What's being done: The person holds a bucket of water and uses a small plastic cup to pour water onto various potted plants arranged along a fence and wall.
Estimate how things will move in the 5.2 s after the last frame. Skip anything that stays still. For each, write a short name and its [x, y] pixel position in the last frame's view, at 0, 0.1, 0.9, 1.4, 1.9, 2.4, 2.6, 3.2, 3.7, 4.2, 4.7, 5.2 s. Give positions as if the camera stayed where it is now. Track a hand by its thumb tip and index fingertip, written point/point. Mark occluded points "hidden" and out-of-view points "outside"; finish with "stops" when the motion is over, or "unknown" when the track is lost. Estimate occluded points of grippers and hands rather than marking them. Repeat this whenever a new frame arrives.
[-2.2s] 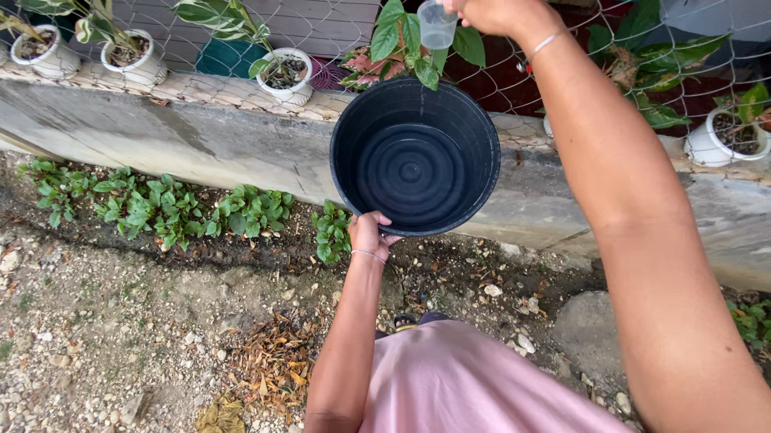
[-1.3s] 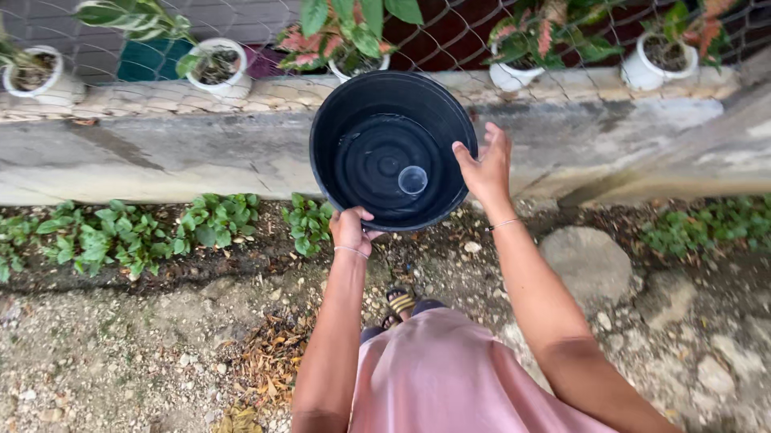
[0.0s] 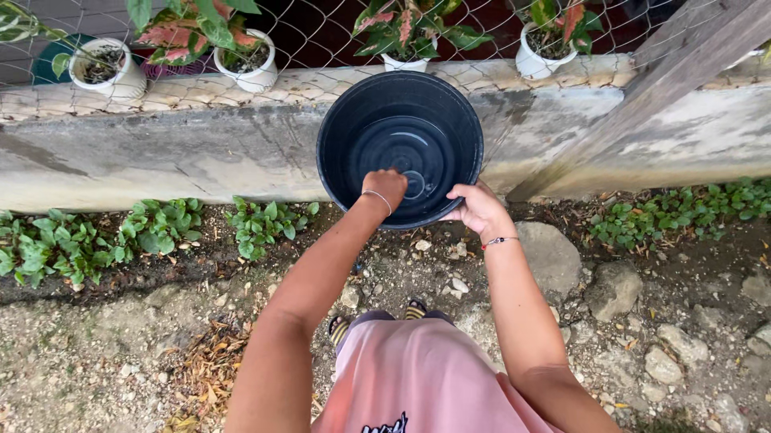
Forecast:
black plastic bucket: [400, 150] [402, 150] [409, 156] [426, 153] [424, 158] [422, 154] [420, 155] [435, 156] [461, 140] [451, 150] [510, 151] [528, 173]
small clear plastic cup: [411, 185] [413, 181] [383, 167] [407, 85] [409, 33] [406, 27] [408, 24] [436, 127] [436, 160] [441, 190] [441, 190] [476, 203]
left hand: [397, 187]/[398, 183] [399, 186]/[399, 184] [380, 166]/[373, 152] [387, 97]/[397, 93] [389, 27]/[395, 25] [382, 21]/[395, 27] [384, 17]/[395, 24] [414, 129]/[425, 127] [423, 153]/[432, 152] [394, 150]/[353, 126] [458, 210]/[458, 203] [484, 220]/[478, 204]
right hand: [452, 192]/[443, 180] [453, 193]/[444, 181] [455, 200]/[449, 192] [462, 200]/[459, 186] [462, 207]/[460, 194] [460, 205]/[460, 194] [458, 207]/[457, 195] [469, 212]/[466, 202] [490, 204]/[483, 195] [487, 210]/[478, 201] [569, 190]/[577, 176] [501, 204]/[507, 189]

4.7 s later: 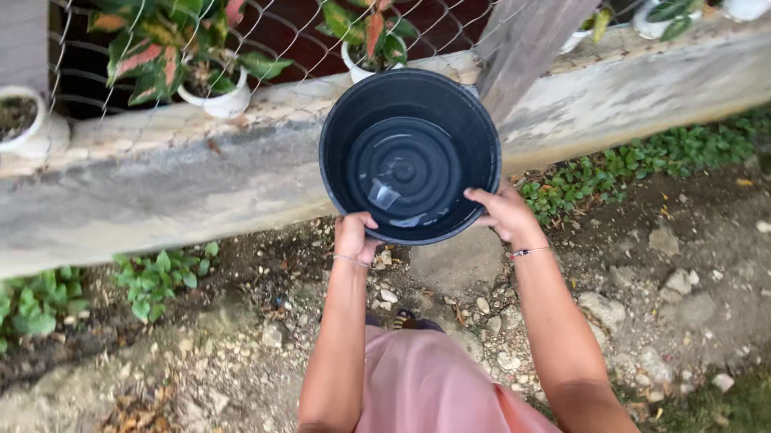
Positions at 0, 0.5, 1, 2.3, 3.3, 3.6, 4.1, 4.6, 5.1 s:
black plastic bucket: [411, 156] [433, 175] [419, 169] [457, 129] stops
small clear plastic cup: [383, 194] [414, 205] [433, 200] [376, 64] [359, 34] [358, 33] [355, 37] [361, 40] [395, 119]
left hand: [370, 222]/[371, 215] [397, 229]/[391, 213] [386, 226]/[378, 201] [463, 195]/[453, 188] [463, 195]/[447, 188] [461, 197]/[446, 192] [458, 194]/[448, 190] stops
right hand: [471, 188]/[480, 172] [414, 209]/[420, 193] [443, 188]/[431, 190] [468, 24]/[462, 25] outside outside outside outside [479, 79]/[474, 83]

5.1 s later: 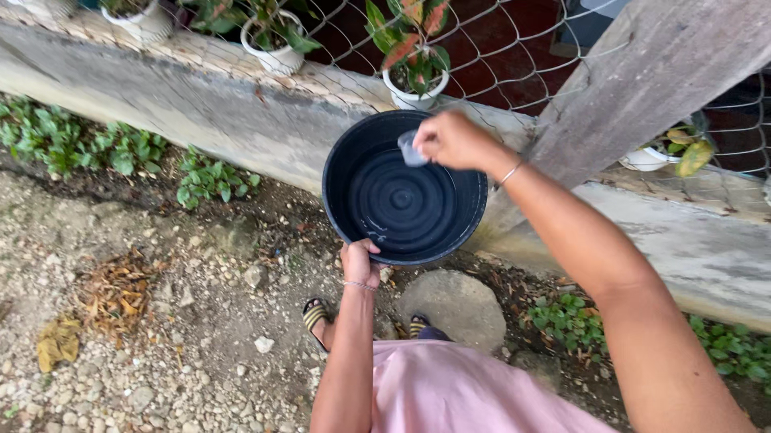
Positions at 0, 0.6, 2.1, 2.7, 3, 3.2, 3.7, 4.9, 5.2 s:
black plastic bucket: [405, 188] [413, 178] [514, 215] [533, 210] [532, 209] [534, 209] [529, 212] [512, 205] [477, 198]
small clear plastic cup: [412, 148] [431, 204] [577, 188] [626, 76] [620, 69] [624, 67] [618, 71] [549, 183] [481, 218]
left hand: [373, 247]/[370, 230] [369, 239]/[367, 220] [460, 260]/[458, 243] [478, 258]/[477, 239] [477, 255]/[474, 239] [479, 257]/[476, 239] [476, 260]/[471, 241] [457, 262]/[459, 241] [423, 263]/[420, 254]
right hand: [424, 148]/[419, 149] [442, 193]/[436, 192] [592, 192]/[589, 188] [650, 62]/[642, 62] [647, 52]/[639, 52] [649, 51]/[642, 50] [644, 54]/[638, 53] [563, 174]/[559, 172] [496, 211]/[492, 207]

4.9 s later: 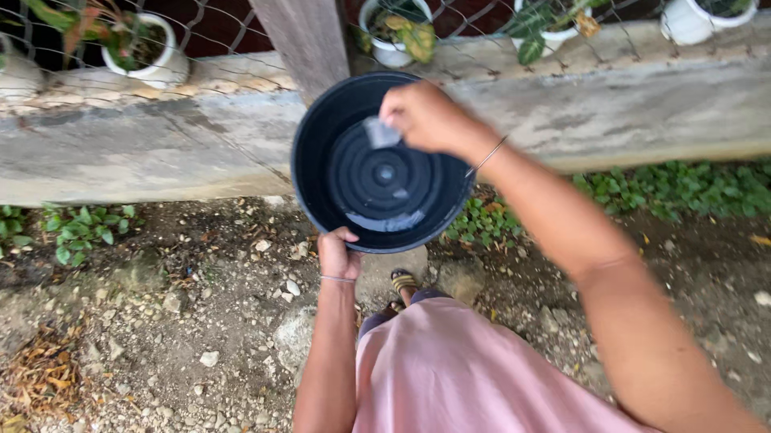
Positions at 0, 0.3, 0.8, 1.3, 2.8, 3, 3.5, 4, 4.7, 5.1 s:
black plastic bucket: [383, 162] [350, 167] [390, 182] [416, 167] [468, 146] [472, 148] [486, 149] [495, 145] [511, 137] [518, 143]
small clear plastic cup: [382, 132] [340, 188] [414, 214] [447, 162] [530, 38] [528, 13] [517, 9] [529, 18] [547, 152] [550, 119]
left hand: [351, 235]/[349, 214] [322, 248]/[316, 240] [349, 252]/[348, 231] [380, 238]/[379, 220] [437, 213]/[431, 200] [448, 216]/[444, 204] [469, 216]/[458, 200] [478, 211]/[471, 200] [491, 206]/[475, 191] [500, 211]/[483, 194]
right hand: [390, 119]/[387, 119] [350, 176]/[346, 174] [429, 200]/[416, 202] [462, 165]/[458, 163] [544, 24]/[538, 19] outside outside [541, 9]/[534, 10] [553, 135]/[550, 140] [565, 120]/[561, 117]

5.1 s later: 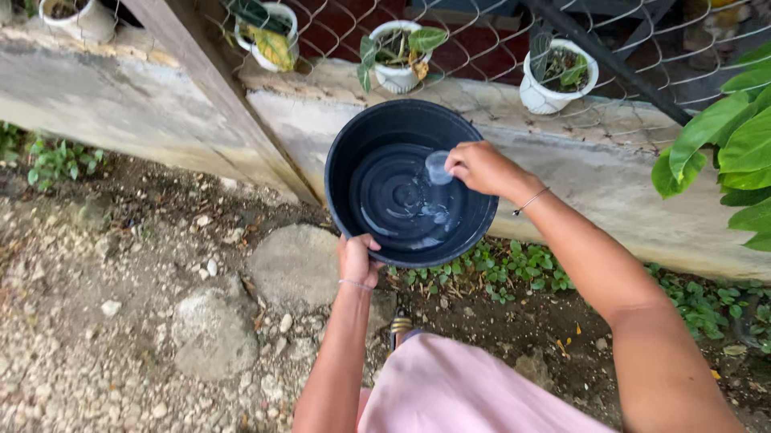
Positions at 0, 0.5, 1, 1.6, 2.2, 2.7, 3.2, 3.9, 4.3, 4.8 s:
black plastic bucket: [411, 183] [434, 190] [455, 185] [483, 193] [480, 190] [482, 186] [485, 190] [485, 190] [495, 200] [522, 211]
small clear plastic cup: [440, 167] [463, 161] [502, 125] [522, 139] [496, 165] [495, 162] [506, 111] [508, 157] [520, 228] [583, 196]
left hand: [375, 243]/[368, 223] [394, 252]/[390, 236] [415, 249]/[411, 232] [438, 250]/[433, 234] [440, 247]/[431, 232] [445, 248]/[438, 232] [448, 249]/[442, 233] [440, 246]/[437, 232] [448, 253]/[443, 239] [475, 268]/[469, 249]
right hand: [453, 171]/[451, 168] [475, 168]/[474, 164] [518, 127]/[515, 121] [539, 130]/[535, 127] [512, 150]/[508, 152] [510, 148]/[502, 149] [525, 105]/[518, 102] [526, 151]/[521, 149] [532, 214]/[525, 215] [599, 201]/[593, 197]

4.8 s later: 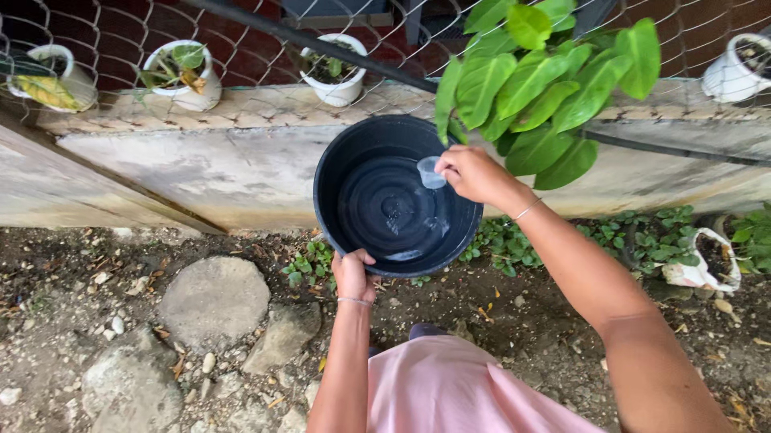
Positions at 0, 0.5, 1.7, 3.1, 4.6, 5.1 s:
black plastic bucket: [398, 196] [431, 205] [487, 198] [510, 195] [528, 189] [528, 187]
small clear plastic cup: [431, 172] [511, 69] [535, 37] [546, 193] [595, 7] [587, 85]
left hand: [368, 258]/[360, 242] [405, 263]/[396, 248] [455, 249]/[447, 235] [487, 254]/[475, 238] [510, 245]/[496, 231] [507, 246]/[495, 233]
right hand: [445, 173]/[440, 171] [531, 55]/[525, 52] [577, 30]/[571, 31] [558, 193]/[552, 193] outside [615, 65]/[610, 68]

